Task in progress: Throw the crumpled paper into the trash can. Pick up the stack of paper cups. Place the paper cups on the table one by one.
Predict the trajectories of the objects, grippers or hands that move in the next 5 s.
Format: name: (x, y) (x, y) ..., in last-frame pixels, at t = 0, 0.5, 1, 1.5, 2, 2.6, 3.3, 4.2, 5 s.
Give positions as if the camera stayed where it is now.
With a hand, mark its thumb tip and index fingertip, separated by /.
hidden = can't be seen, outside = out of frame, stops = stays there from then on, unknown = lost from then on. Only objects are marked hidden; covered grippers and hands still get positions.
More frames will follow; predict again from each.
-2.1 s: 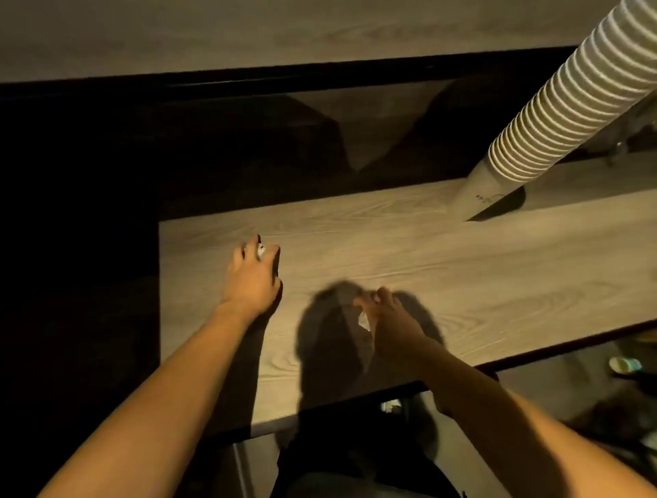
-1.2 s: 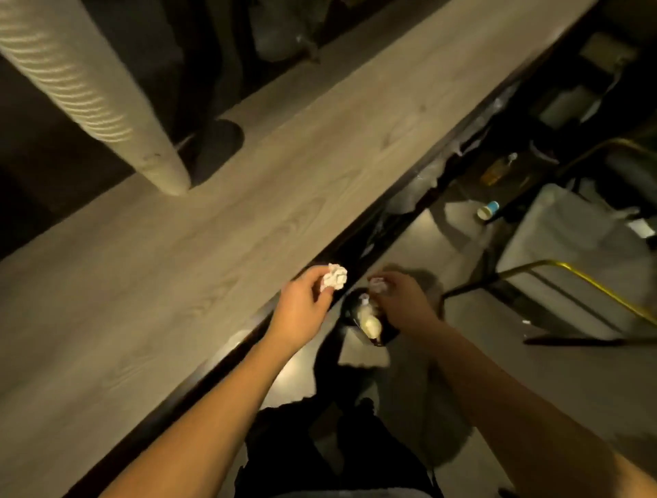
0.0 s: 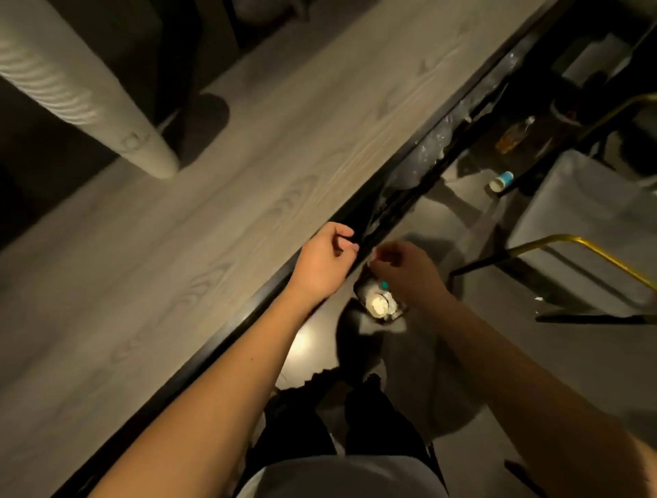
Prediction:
taller stack of paper cups: (23, 49) (23, 49) outside outside outside outside outside outside outside
shorter stack of paper cups: (115, 128) (115, 128) (115, 128) (55, 73) outside outside hidden hidden hidden
left hand: (347, 245)/(349, 236) (50, 148)/(60, 130) outside unknown
right hand: (366, 260)/(370, 251) (54, 170)/(68, 149) outside outside unknown

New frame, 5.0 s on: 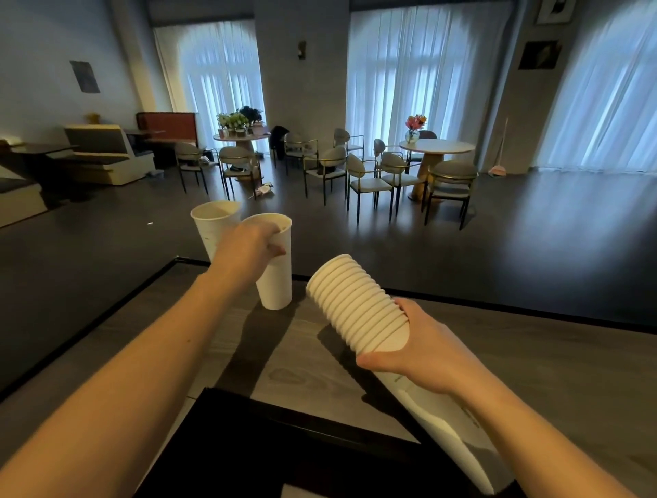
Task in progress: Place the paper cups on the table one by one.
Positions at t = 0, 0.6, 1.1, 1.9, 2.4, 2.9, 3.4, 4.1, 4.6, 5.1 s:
taller stack of paper cups: (402, 365) (375, 342) (407, 354) (419, 350) (450, 363) (503, 385) (489, 372) (553, 391) (571, 392) (573, 393)
white paper cup: (272, 262) (266, 247) stops
white paper cup: hidden hidden hidden hidden hidden hidden hidden (456, 254) (426, 270) (427, 263)
left hand: (282, 247)/(278, 239) (282, 202)/(274, 185) (318, 235)/(311, 230) (324, 246)/(322, 220) (382, 275)/(386, 275) (382, 259)/(378, 240) (380, 248)/(374, 213) (455, 236)/(448, 222) (439, 260)/(439, 236) (503, 233)/(499, 231)
right hand: (357, 362)/(380, 298) (335, 345)/(361, 285) (362, 354)/(385, 281) (380, 348)/(409, 284) (406, 366)/(429, 286) (455, 375)/(478, 308) (442, 361)/(468, 294) (495, 376)/(520, 298) (515, 366)/(549, 303) (510, 371)/(545, 300)

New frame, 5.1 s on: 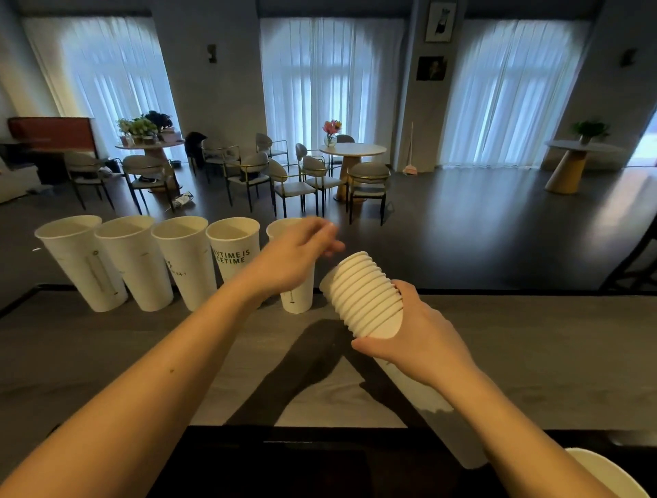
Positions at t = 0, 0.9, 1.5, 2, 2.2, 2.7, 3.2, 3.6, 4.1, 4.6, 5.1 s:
taller stack of paper cups: (400, 354) (504, 344) (497, 346) (517, 352) (529, 354) (535, 344) (532, 344) (558, 353) (587, 345) (589, 350) (597, 353)
white paper cup: hidden (375, 284) (357, 268) (362, 260) stops
white paper cup: hidden hidden hidden (466, 275) (463, 268) (418, 270) (418, 262) stops
white paper cup: hidden hidden hidden hidden hidden hidden hidden (515, 274) (535, 239) (465, 267) (464, 257)
left hand: (334, 227)/(339, 225) (377, 265)/(369, 254) (365, 255)/(359, 233) (462, 277)/(468, 285) (459, 272)/(450, 265) (416, 255)/(414, 244) (467, 229)/(456, 214) (512, 282)/(510, 284) (514, 226)/(486, 212) (471, 262)/(462, 235) (569, 247)/(545, 235)
right hand: (350, 345)/(385, 280) (461, 348)/(481, 270) (450, 343)/(468, 272) (466, 348)/(477, 274) (478, 354)/(485, 275) (488, 332)/(504, 270) (484, 332)/(499, 270) (503, 344)/(511, 274) (540, 333)/(561, 271) (539, 336)/(557, 277) (539, 339)/(553, 276)

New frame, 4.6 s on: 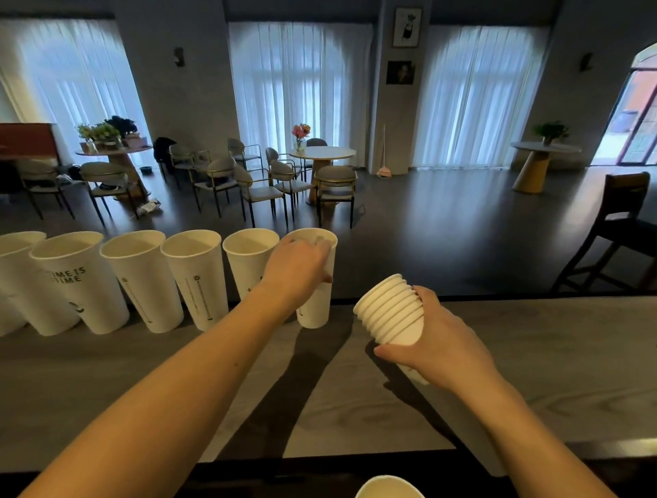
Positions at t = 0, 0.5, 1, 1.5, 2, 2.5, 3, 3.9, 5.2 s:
taller stack of paper cups: (423, 365) (423, 369) (463, 387) (475, 390) (466, 376) (495, 390) (545, 424) (500, 414) outside
white paper cup: hidden hidden (387, 281) (367, 287) (362, 276) stops
white paper cup: hidden hidden hidden hidden hidden (436, 302) (424, 296) (416, 273) (416, 273)
left hand: (331, 272)/(324, 244) (382, 257)/(375, 244) (394, 268)/(384, 257) (386, 272)/(385, 249) (410, 234)/(403, 223) (459, 308)/(458, 314) (452, 278)/(449, 268) (453, 274)/(453, 283) outside
right hand: (374, 352)/(407, 287) (363, 356)/(398, 286) (402, 379)/(427, 293) (420, 369)/(449, 300) (410, 356)/(441, 287) (429, 372)/(463, 292) (478, 381)/(518, 314) (420, 373)/(455, 300) outside

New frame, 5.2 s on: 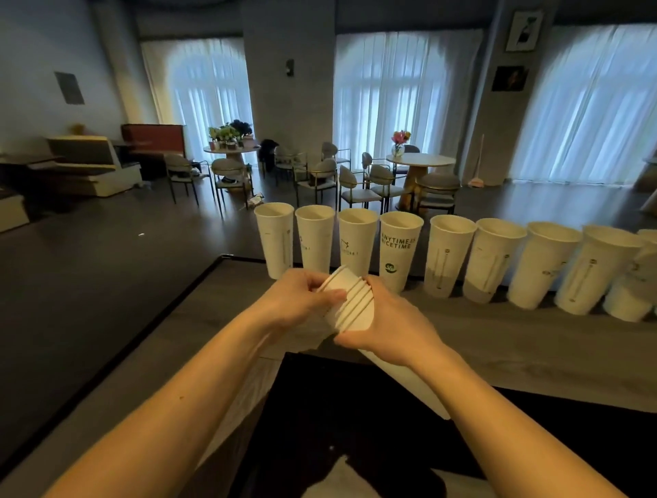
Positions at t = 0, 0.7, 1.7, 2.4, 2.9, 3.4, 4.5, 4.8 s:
taller stack of paper cups: (388, 344) (381, 339) (381, 334) (408, 339) (419, 331) (473, 345) (479, 333) hidden
white paper cup with bold lettering: (334, 283) (259, 267) (255, 258) stops
white paper cup: hidden hidden (330, 267) (312, 268) (307, 260) stops
white paper cup: hidden hidden hidden hidden (382, 277) (383, 258) (351, 262) (351, 262)
white paper cup: hidden hidden hidden hidden hidden hidden (443, 279) (455, 259)
left hand: (346, 290)/(352, 291) (271, 248)/(266, 243) (329, 254)/(330, 257) (325, 249)/(326, 225) (388, 279)/(394, 293) (386, 233)/(381, 236) (457, 286)/(461, 296) (448, 236)/(442, 219)
right hand: (332, 339)/(352, 284) (326, 321)/(357, 269) (328, 317)/(358, 267) (351, 315)/(385, 268) (358, 308)/(391, 262) (412, 315)/(441, 279) (417, 309)/(438, 278) (469, 321)/(493, 285)

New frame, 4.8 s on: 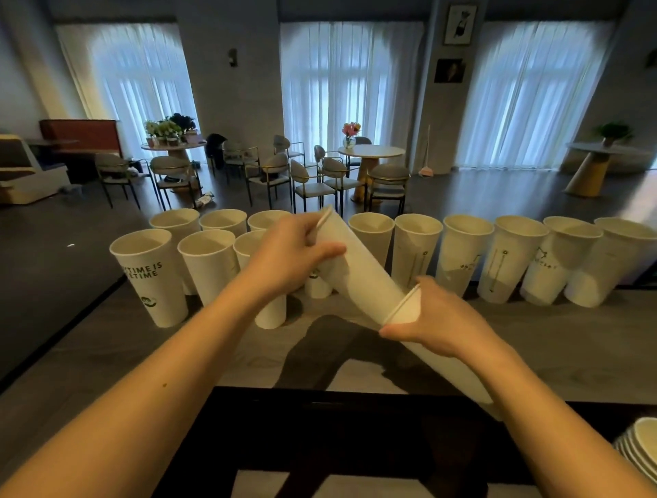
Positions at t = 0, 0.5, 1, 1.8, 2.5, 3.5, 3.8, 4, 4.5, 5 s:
shorter stack of paper cups: (639, 448) (639, 448) (639, 448) (639, 448) outside outside (641, 408) (628, 410) (605, 386) (616, 391)
white paper cup: (357, 267) (318, 286) (320, 282) (346, 288) stops
white paper cup: (443, 354) (387, 293) (374, 282) (389, 288) stops
white paper cup: hidden hidden hidden hidden hidden outside (597, 286) (515, 243) (448, 292) (493, 290)
left hand: (345, 242)/(340, 223) (335, 278)/(337, 256) (338, 275)/(343, 248) (547, 411)/(537, 380) outside outside/(624, 329) (577, 279)/(589, 277) (491, 216)/(480, 209) (456, 272)/(449, 263) (569, 268)/(554, 264)
right hand: (379, 331)/(407, 287) (363, 275)/(391, 250) (355, 266)/(389, 243) (552, 410)/(562, 345) outside (650, 417)/(629, 291) (603, 396)/(589, 288) (585, 380)/(571, 289) (562, 354)/(553, 278) (571, 357)/(561, 281)

